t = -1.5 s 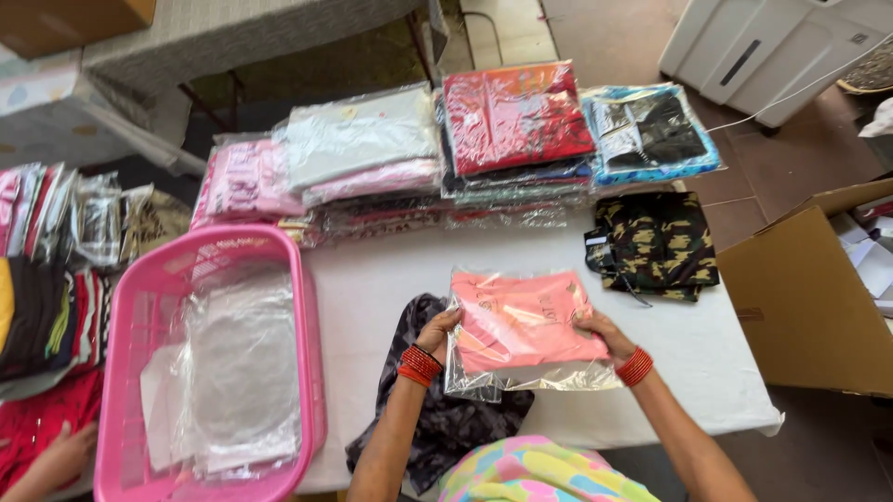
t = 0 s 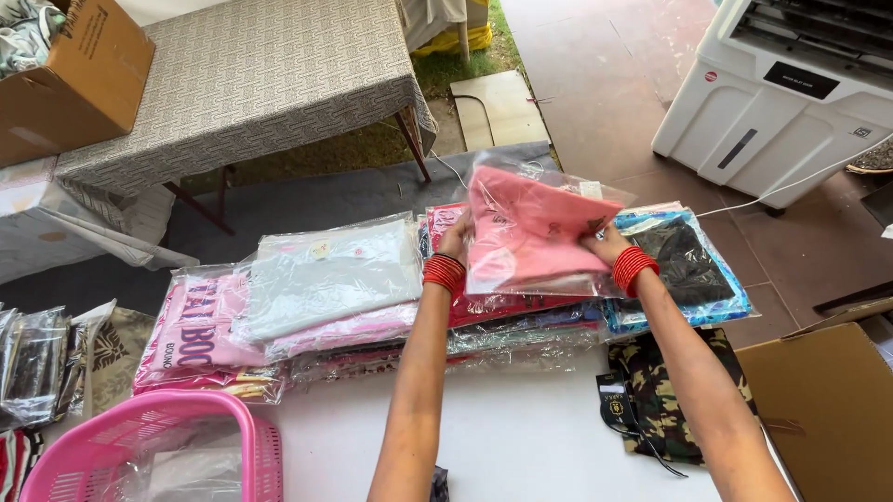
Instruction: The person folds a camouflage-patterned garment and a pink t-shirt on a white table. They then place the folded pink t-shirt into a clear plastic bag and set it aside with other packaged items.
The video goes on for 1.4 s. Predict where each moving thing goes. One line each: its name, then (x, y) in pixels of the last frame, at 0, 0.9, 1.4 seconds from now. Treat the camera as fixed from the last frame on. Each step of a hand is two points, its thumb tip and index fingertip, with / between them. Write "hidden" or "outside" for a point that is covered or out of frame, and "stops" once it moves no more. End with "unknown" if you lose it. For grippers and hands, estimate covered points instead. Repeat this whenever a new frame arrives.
pink t-shirt in clear plastic bag: (536, 230) (514, 229) (521, 246)
left hand: (470, 222)/(473, 214) (457, 224)/(463, 216) (452, 237)/(454, 212)
right hand: (583, 234)/(595, 217) (575, 221)/(571, 216) (567, 238)/(589, 206)

